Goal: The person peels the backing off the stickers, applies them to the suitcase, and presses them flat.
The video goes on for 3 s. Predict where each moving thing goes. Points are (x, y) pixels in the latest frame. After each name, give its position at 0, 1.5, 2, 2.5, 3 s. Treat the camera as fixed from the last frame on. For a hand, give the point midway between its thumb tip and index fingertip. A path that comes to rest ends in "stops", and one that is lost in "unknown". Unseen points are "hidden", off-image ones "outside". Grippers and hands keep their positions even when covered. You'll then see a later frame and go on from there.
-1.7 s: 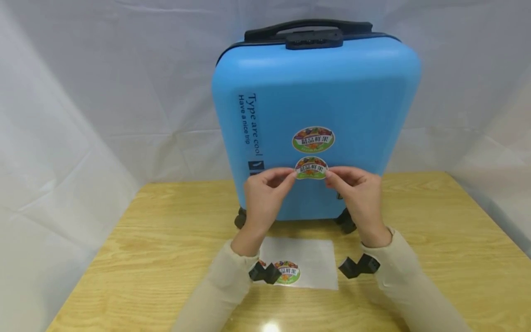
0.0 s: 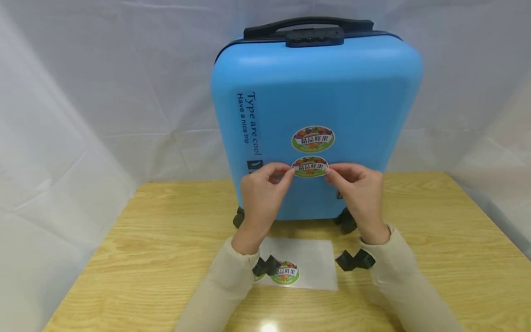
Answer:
left hand: (285, 169) (295, 166) (306, 166) (308, 165) (316, 165)

